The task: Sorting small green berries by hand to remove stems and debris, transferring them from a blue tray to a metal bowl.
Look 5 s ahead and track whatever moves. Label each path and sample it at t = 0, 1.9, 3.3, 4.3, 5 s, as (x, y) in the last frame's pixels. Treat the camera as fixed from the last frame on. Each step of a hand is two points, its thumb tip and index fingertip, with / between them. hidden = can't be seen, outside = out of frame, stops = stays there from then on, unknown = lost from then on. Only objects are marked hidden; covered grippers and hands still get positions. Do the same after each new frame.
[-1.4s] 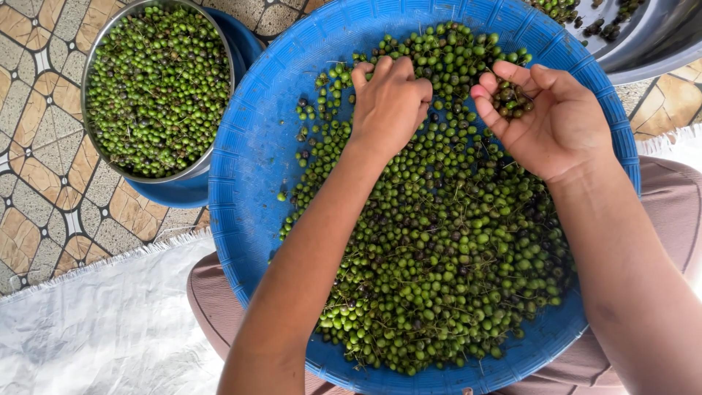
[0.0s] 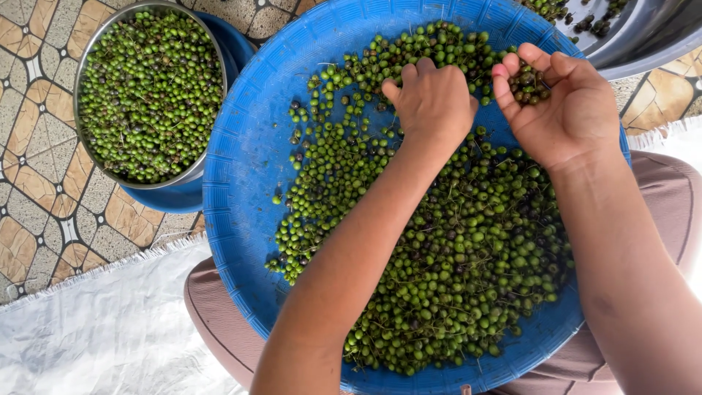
small dark berry: hidden hidden (430, 90) (469, 93) hidden
left hand: (471, 102)/(454, 104) (346, 117)/(347, 96) (401, 83)/(412, 76) (373, 114)/(371, 108) (395, 109)/(405, 105)

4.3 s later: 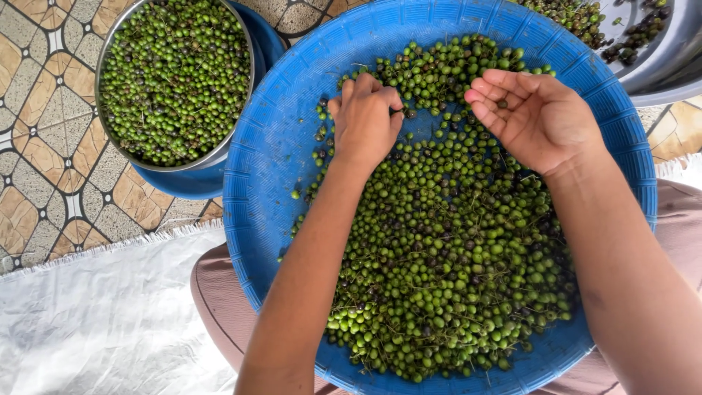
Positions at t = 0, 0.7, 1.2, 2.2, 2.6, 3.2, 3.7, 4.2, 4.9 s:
small green berry with stem: hidden (443, 111) (446, 113) (452, 110) (450, 108) (450, 110) (448, 107) (454, 102) (461, 113)
left hand: (400, 116)/(399, 110) (431, 112)/(440, 110) (435, 117)/(442, 113) (449, 115)/(452, 108) (448, 105)/(450, 113) (447, 109)/(449, 110) (444, 106)/(446, 113) (450, 106)/(454, 106) (459, 122)/(456, 115)
right hand: (521, 79)/(487, 77) (454, 115)/(442, 105) (455, 110)/(446, 108) (454, 108)/(455, 101) (451, 113)/(454, 102) (454, 109)/(453, 104) (450, 118)/(450, 102) (459, 105)/(458, 101) (464, 103)/(461, 110)

